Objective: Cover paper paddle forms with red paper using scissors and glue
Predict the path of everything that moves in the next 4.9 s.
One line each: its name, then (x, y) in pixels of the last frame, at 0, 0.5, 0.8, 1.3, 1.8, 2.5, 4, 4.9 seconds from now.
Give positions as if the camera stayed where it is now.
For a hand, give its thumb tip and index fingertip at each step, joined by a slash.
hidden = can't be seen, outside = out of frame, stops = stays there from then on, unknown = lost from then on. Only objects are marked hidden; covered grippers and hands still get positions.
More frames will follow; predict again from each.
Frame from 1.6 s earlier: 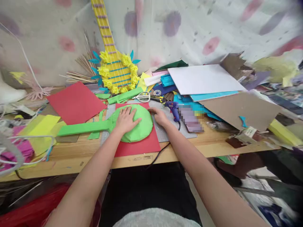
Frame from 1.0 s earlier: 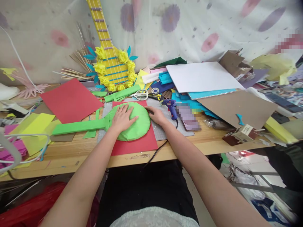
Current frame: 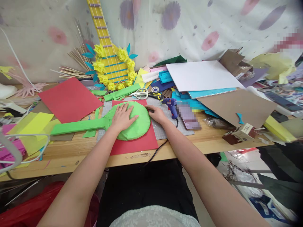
right hand: (150, 113)/(144, 107) (152, 111)/(145, 105) (152, 111)/(145, 106) (148, 108)/(144, 107) (148, 109)/(143, 107) (149, 111)/(142, 107) (150, 110)/(144, 108) (142, 98)/(137, 97)

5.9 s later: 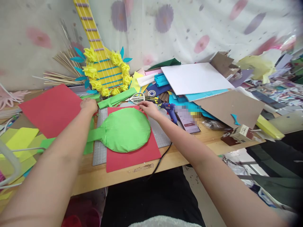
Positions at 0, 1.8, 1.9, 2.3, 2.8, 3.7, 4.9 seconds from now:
orange pen: hidden (164, 99) (165, 98) (144, 95) (110, 102) (111, 104) (142, 105)
left hand: (105, 99)/(99, 102) (162, 119)/(165, 114) (159, 121)/(162, 115) (134, 119)/(132, 111) stops
right hand: (140, 106)/(136, 106) (162, 95)/(160, 95) (162, 95)/(160, 95) (140, 92)/(143, 97) (105, 97)/(110, 101) (103, 105)/(108, 107) (141, 103)/(141, 106)

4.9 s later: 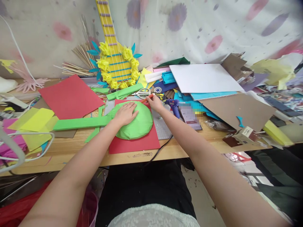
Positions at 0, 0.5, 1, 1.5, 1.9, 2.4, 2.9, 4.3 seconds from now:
orange pen: (147, 100) (158, 106) (161, 113) (165, 111) (157, 104) (149, 109) (119, 144) (145, 140)
right hand: (146, 97)/(146, 100) (156, 106)/(157, 109) (158, 113)/(160, 114) (164, 106)/(166, 109) (153, 104)/(152, 103) (149, 105)/(147, 107) (118, 146)/(116, 143) (144, 145)/(140, 142)

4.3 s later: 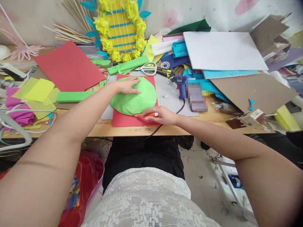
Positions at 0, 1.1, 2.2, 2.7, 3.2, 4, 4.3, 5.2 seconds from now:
orange pen: (147, 115) (164, 93) (158, 76) (162, 84) (155, 65) (146, 74) (143, 77) (135, 75)
left hand: (141, 93)/(143, 79) (140, 93)/(141, 80) (140, 87)/(140, 75) (127, 75)/(130, 72) (150, 88)/(152, 77) (129, 81)/(128, 79) (128, 77)/(127, 76) (128, 71)/(126, 74)
right hand: (145, 119)/(141, 117) (162, 86)/(163, 92) (153, 76)/(152, 75) (169, 97)/(159, 87) (148, 77)/(150, 63) (146, 75)/(147, 74) (146, 76)/(146, 76) (134, 76)/(138, 78)

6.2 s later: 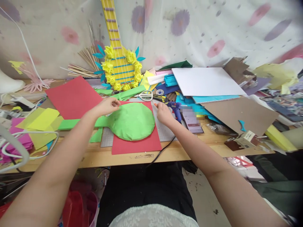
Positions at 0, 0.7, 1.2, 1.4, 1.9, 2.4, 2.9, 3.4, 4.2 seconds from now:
green paper paddle: (125, 122) (114, 114) (99, 100) (92, 94) (92, 97) (86, 97) stops
red paper sheet: (136, 143) (136, 143) (136, 127) (136, 127) (133, 128) (144, 120) (122, 114) stops
white-handled scissors: (144, 96) (144, 96) (144, 96) (144, 96) (144, 96) (144, 96) (144, 96) (144, 96) (158, 103)
left hand: (120, 110)/(119, 106) (96, 118)/(97, 105) unknown
right hand: (159, 108)/(155, 107) (153, 116)/(148, 114) (158, 115)/(150, 112) (156, 114)/(152, 110) (148, 118)/(150, 106) (160, 109)/(160, 105) (152, 104)/(150, 101) (146, 96)/(144, 96) (153, 98)/(157, 108)

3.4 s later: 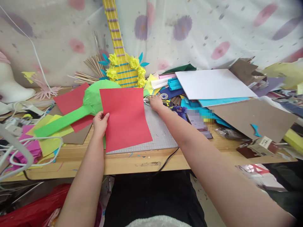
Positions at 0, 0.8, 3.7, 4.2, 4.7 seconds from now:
white-handled scissors: (148, 100) (162, 108) (156, 121) (156, 121) (155, 117)
folded green crepe paper: (138, 100) (138, 100) (196, 76) (198, 79) (198, 79)
right hand: (150, 100)/(148, 100) (158, 103)/(162, 113) (199, 67)/(203, 70) (172, 85)/(174, 87) (156, 118)/(159, 119)

